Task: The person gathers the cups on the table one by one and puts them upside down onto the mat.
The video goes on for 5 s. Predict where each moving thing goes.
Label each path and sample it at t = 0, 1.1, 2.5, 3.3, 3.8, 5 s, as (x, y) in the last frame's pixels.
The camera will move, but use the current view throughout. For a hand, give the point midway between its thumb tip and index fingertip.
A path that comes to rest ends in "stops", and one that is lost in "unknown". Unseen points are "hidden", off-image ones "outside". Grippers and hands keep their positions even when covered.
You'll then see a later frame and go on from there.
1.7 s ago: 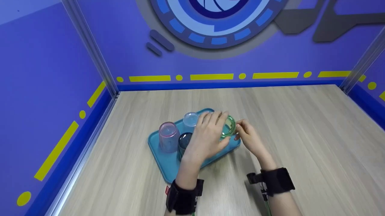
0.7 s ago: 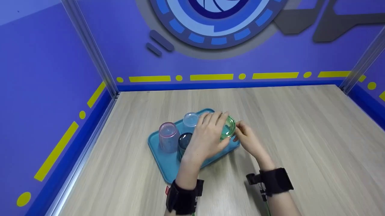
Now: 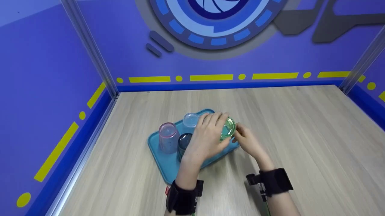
green transparent cup: (227, 128) (223, 129) (222, 130) (222, 131) stops

